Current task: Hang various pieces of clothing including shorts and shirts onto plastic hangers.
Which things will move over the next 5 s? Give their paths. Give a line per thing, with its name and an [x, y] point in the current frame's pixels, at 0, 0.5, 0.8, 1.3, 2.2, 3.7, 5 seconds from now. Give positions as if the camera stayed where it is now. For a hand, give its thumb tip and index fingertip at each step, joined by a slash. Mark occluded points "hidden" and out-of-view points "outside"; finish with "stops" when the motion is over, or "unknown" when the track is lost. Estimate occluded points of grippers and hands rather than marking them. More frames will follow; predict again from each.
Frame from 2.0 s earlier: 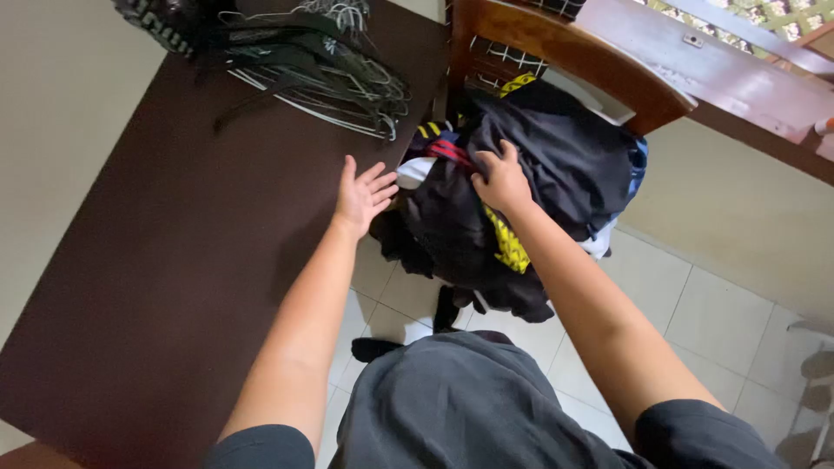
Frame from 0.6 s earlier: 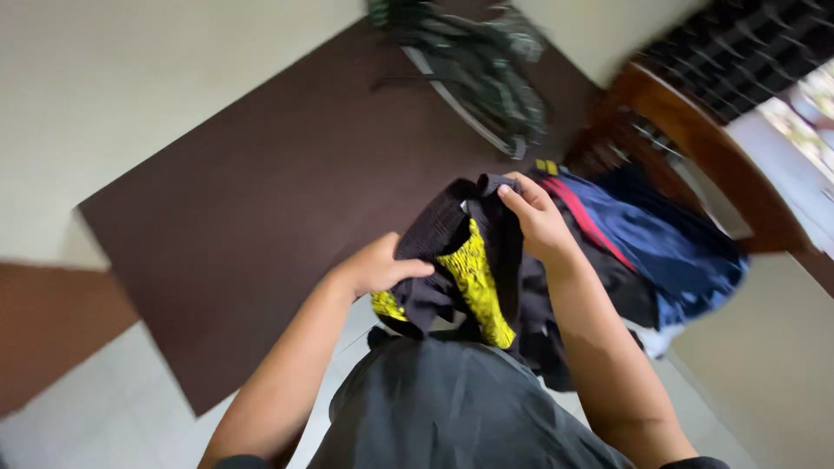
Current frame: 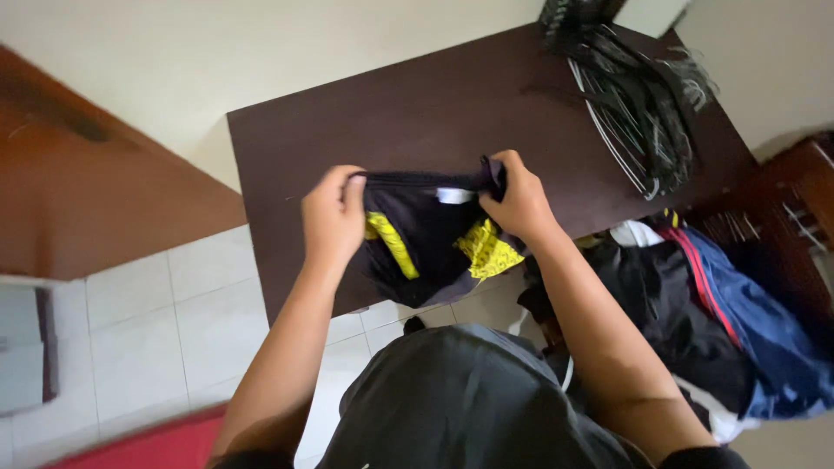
black shorts with yellow side panels: [427, 234] [454, 229] [501, 206] [568, 174] [558, 174] [189, 361] outside
black plastic hanger: hidden hidden hidden [653, 78] [692, 37] [303, 277] [201, 408]
left hand: [360, 177]/[361, 173] [394, 143]/[396, 142] [458, 119]/[456, 122] [548, 110]/[542, 115] [526, 110]/[517, 115] [112, 319]/[116, 312] [152, 466]/outside
right hand: [484, 194]/[494, 161] [554, 197]/[554, 191] [601, 183]/[603, 172] [675, 125]/[686, 113] [689, 87]/[692, 85] [315, 283]/[314, 282] [226, 370]/[221, 385]

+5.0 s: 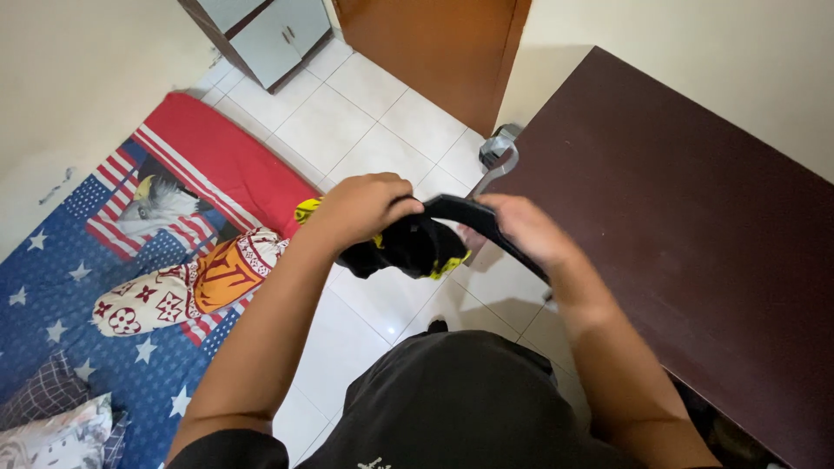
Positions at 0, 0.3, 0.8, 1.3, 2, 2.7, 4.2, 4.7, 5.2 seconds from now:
black shorts with yellow side panels: [404, 245] [369, 238] [365, 216] [387, 228] [424, 204] [475, 227] [608, 308] [610, 218] [568, 247]
black plastic hanger: [456, 210] [435, 154] [394, 111] [346, 137] [380, 146] [478, 144] [698, 238] [699, 123] [629, 150]
left hand: [421, 207]/[405, 204] [373, 168]/[351, 167] [322, 157]/[308, 157] [297, 167]/[280, 160] [334, 168]/[321, 159] [422, 152]/[413, 151] [560, 196]/[543, 185] [633, 93]/[637, 78] [590, 124]/[584, 115]
right hand: [483, 207]/[463, 210] [460, 245]/[457, 232] [416, 230]/[436, 216] [502, 180]/[495, 171] [571, 156]/[556, 155] [564, 197]/[574, 181] outside [783, 192]/[797, 178] [693, 191]/[701, 186]

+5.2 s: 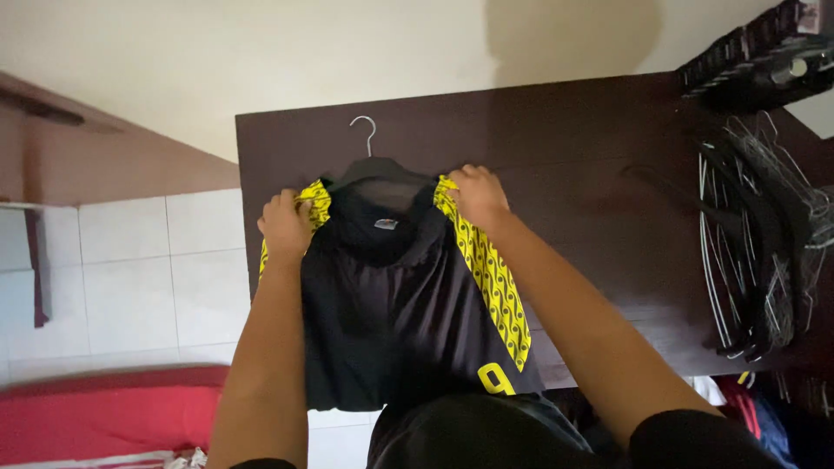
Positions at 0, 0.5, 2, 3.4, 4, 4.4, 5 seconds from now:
black shorts with yellow side panels: [404, 300] [381, 313] [388, 303] stops
navy shorts with red stripes: [769, 436] [769, 436] outside [638, 403] [665, 376] [688, 394] outside
black plastic hanger: hidden hidden hidden outside [824, 220] [783, 243] [752, 451]
left hand: [308, 203]/[296, 197] [309, 221]/[295, 204] outside/[684, 449] [644, 359]/[650, 348] [663, 330]/[665, 315] [682, 361]/[682, 343] outside
right hand: [448, 192]/[452, 178] [473, 266]/[490, 237] outside [783, 343]/[799, 338] [795, 276]/[809, 268] [739, 288]/[739, 291] outside

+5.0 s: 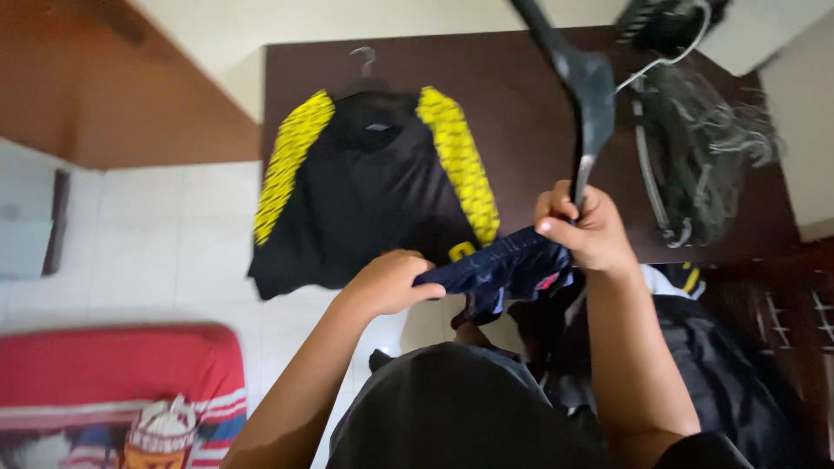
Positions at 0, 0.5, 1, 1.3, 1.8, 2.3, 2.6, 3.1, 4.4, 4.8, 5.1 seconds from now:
navy shorts with red stripes: [502, 271] [270, 381] [224, 391] [246, 351] [165, 361] [124, 418] [154, 397] [170, 383] [151, 416] [135, 450] [159, 420]
black plastic hanger: [589, 94] [379, 141] [338, 204] [344, 238] [286, 288] [222, 323] [140, 354] [149, 332] [165, 338] [191, 319] [279, 253]
left hand: [438, 299]/[419, 287] [250, 339]/[266, 338] [234, 323]/[252, 314] [239, 286]/[248, 286] [183, 319]/[167, 320] [162, 363]/[131, 365] [96, 387]/[70, 382] [61, 414]/[51, 412] [124, 360]/[130, 355] [132, 342]/[136, 353] [134, 338]/[123, 314]
right hand: [538, 233]/[574, 223] [383, 260]/[407, 260] [345, 268]/[350, 267] [366, 245]/[371, 247] [307, 290]/[302, 282] [289, 245]/[276, 287] [288, 330]/[280, 304] [309, 250]/[301, 254] [222, 347]/[202, 301] [283, 307]/[274, 290] [385, 257]/[390, 244]

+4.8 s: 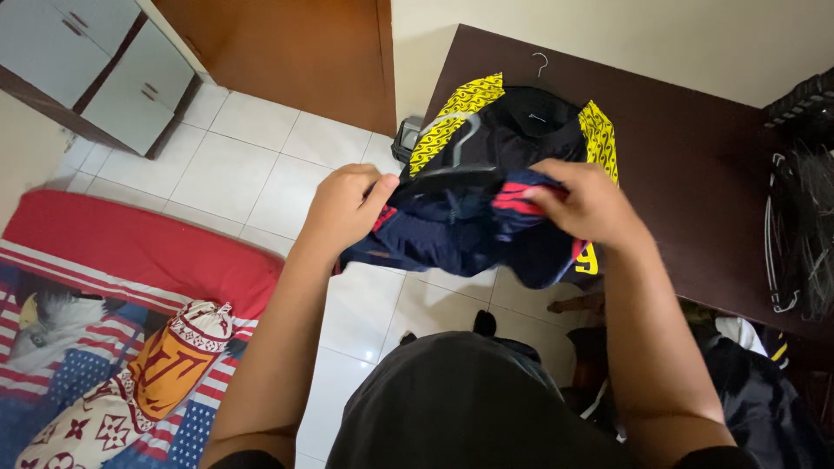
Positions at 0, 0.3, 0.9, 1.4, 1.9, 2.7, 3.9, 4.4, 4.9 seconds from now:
navy shorts with red stripes: [463, 232] [522, 210] [537, 175] [519, 171] [520, 165] [516, 159] stops
plain black shorts: [749, 397] [749, 397] [749, 397] [749, 397] [749, 397] [749, 397] [785, 373] [658, 286] [682, 266]
black plastic hanger: [453, 179] [563, 149] [555, 103] [529, 95] [538, 89] hidden hidden [532, 84] [532, 84]
black plastic hanger: hidden hidden hidden hidden hidden hidden hidden outside [821, 206]
left hand: [395, 181]/[378, 196] [428, 169]/[423, 149] [485, 97]/[480, 90] [478, 85]/[476, 79] [487, 97]/[483, 79] [617, 319]/[648, 303] [725, 383]/[781, 326] [673, 248]/[665, 253] [706, 249]/[692, 250]
right hand: [528, 197]/[526, 180] [626, 186]/[628, 179] [606, 133]/[611, 123] [572, 112]/[576, 105] [582, 173]/[600, 149] [671, 371]/[706, 364] outside [746, 288]/[745, 286] [769, 261]/[789, 260]

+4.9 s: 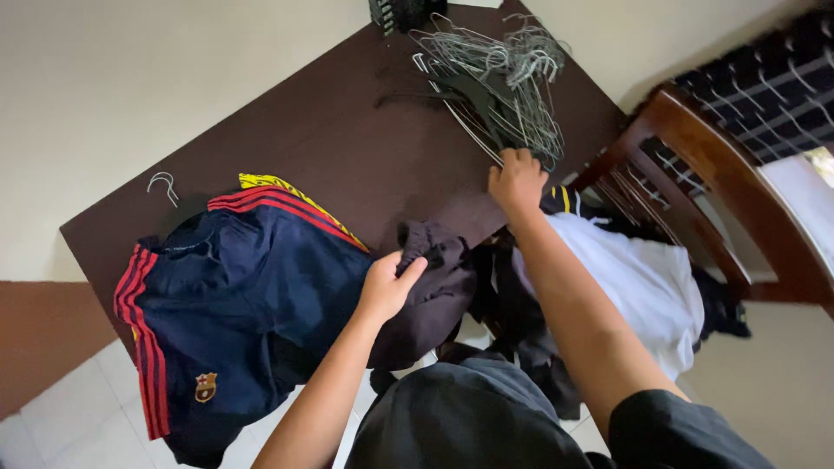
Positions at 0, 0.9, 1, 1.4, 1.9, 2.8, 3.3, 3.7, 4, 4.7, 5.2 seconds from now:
plain black shorts: [424, 293] [457, 242] [445, 264] [384, 384] outside outside outside outside outside outside outside
black plastic hanger: [476, 98] [421, 107] [391, 139] [244, 352] outside [131, 397] [203, 462] [203, 458] outside outside outside
left hand: [423, 262]/[421, 261] [444, 252]/[439, 252] [441, 273]/[435, 273] [367, 400]/[363, 401] outside outside outside outside outside outside outside
right hand: [492, 172]/[501, 158] [452, 167]/[454, 152] [418, 185]/[416, 177] [312, 363]/[298, 366] outside outside outside outside outside [182, 395]/[178, 414] [243, 445]/[245, 435]

